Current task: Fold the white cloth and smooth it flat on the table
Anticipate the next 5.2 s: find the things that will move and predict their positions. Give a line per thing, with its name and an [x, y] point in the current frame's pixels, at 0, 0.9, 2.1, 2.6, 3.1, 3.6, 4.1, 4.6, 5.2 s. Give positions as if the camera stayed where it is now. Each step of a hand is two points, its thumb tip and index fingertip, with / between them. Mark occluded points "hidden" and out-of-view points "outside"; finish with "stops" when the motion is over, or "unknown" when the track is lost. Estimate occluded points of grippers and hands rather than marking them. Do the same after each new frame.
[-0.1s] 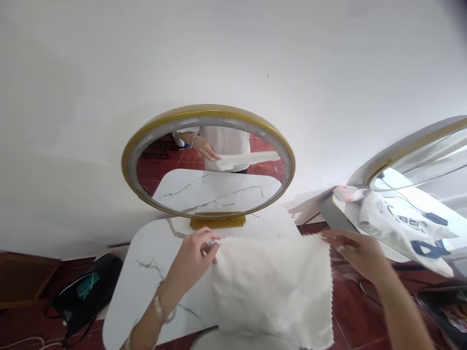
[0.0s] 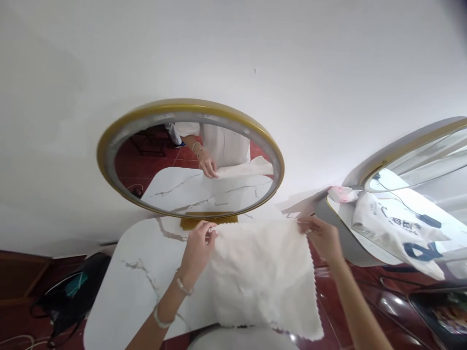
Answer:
white cloth: [264, 277] [256, 247] [272, 270] [268, 230] [276, 268] [274, 265] [236, 265] [188, 265] [161, 257]
left hand: [216, 230]/[220, 226] [243, 224]/[240, 214] [266, 266]/[268, 248] [262, 217]/[262, 209] [276, 301]/[272, 273] [246, 232]/[250, 229] [222, 241]/[218, 226] [175, 244]/[173, 230] [144, 235]/[144, 225]
right hand: [302, 225]/[298, 222] [246, 225]/[243, 214] [277, 265]/[275, 247] [273, 219]/[269, 209] [285, 275]/[287, 256] [277, 246]/[280, 232] [233, 243]/[235, 227] [190, 248]/[188, 233] [155, 243]/[160, 227]

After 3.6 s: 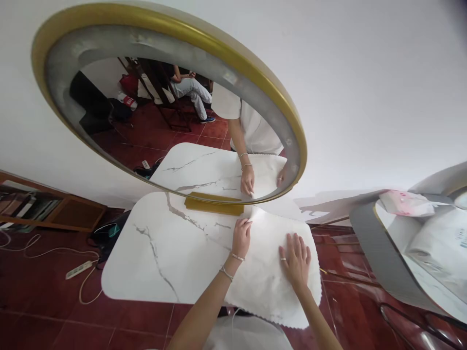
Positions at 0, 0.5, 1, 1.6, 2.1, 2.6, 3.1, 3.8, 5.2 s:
white cloth: [273, 267] [230, 256] [185, 242] [165, 228] [146, 274] [174, 234] [182, 274] [217, 264] [154, 258]
left hand: [248, 224]/[254, 222] [221, 227]/[219, 212] [177, 220]/[177, 206] [153, 206]/[155, 196] [125, 273]/[118, 258] [165, 216]/[163, 205] [171, 264]/[170, 246] [203, 223]/[202, 218] [74, 235]/[85, 240]
right hand: [282, 248]/[290, 233] [233, 232]/[237, 217] [190, 227]/[188, 212] [162, 214]/[167, 200] [131, 308]/[134, 274] [173, 231]/[173, 218] [179, 282]/[175, 266] [216, 262]/[214, 245] [216, 247]/[233, 246]

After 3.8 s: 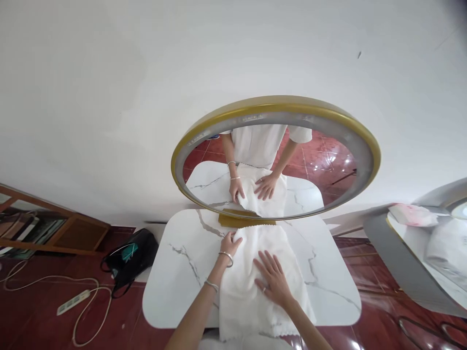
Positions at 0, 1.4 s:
white cloth: [261, 280] [244, 272]
left hand: [240, 238]/[237, 233] [172, 252]/[178, 257]
right hand: [257, 278]/[254, 260] [297, 258]/[304, 258]

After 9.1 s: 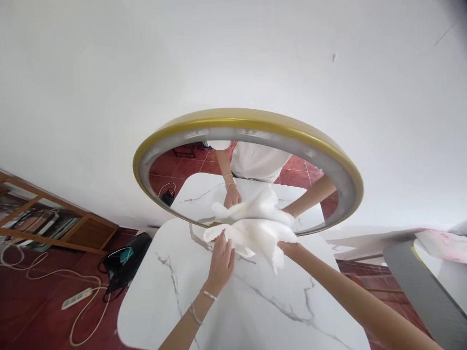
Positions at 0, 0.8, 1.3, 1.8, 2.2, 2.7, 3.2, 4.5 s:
white cloth: [253, 238] [228, 242] [233, 262] [236, 266] [202, 325] [242, 345] outside outside
left hand: [232, 249]/[234, 240] [211, 247]/[212, 237] [210, 275]/[212, 266] [210, 268]/[220, 267] [189, 293]/[189, 291] [229, 320]/[225, 317] [293, 344]/[285, 347] outside

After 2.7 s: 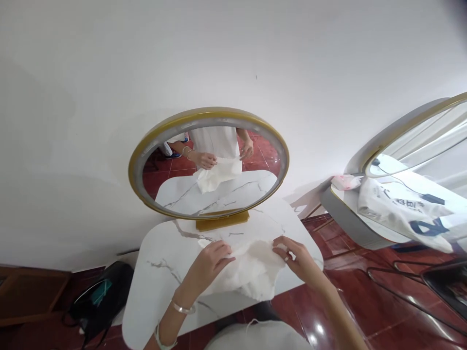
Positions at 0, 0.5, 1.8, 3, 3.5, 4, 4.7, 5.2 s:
white cloth: [247, 269] [278, 262] [328, 271] [274, 241] [272, 233] [284, 237] [276, 226] [292, 257]
left hand: [234, 258]/[231, 261] [275, 250]/[272, 256] [251, 278]/[248, 273] [253, 219]/[245, 211] [258, 208]/[252, 204] [274, 218]/[272, 207] [270, 206]/[270, 199] [299, 276]/[297, 256]
right hand: [277, 249]/[274, 249] [314, 253]/[311, 257] [411, 267]/[397, 247] [267, 219]/[263, 211] [261, 208]/[260, 201] [280, 216]/[278, 207] [273, 213]/[270, 202] [296, 248]/[295, 232]

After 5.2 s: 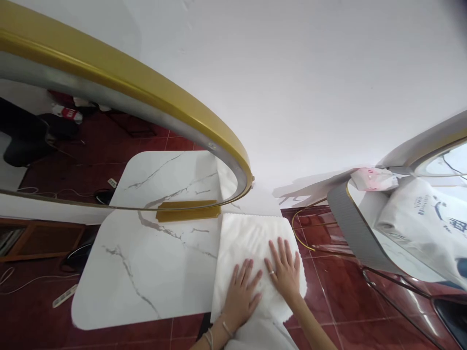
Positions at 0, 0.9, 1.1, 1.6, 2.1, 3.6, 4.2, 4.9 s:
white cloth: [258, 269] [238, 264] [219, 254] [170, 257] [145, 248] [127, 289] [212, 276] [185, 279]
left hand: [259, 292]/[264, 271] [205, 222]/[205, 214] [208, 224]/[197, 213] [164, 232]/[151, 223] [144, 218]/[142, 207] [107, 286]/[96, 274] [203, 261]/[203, 244] [175, 282]/[176, 266]
right hand: [268, 258]/[271, 241] [242, 247]/[245, 231] [221, 235]/[222, 220] [172, 241]/[171, 224] [144, 222]/[154, 209] [100, 317]/[103, 283] [207, 266]/[208, 249] [182, 273]/[177, 258]

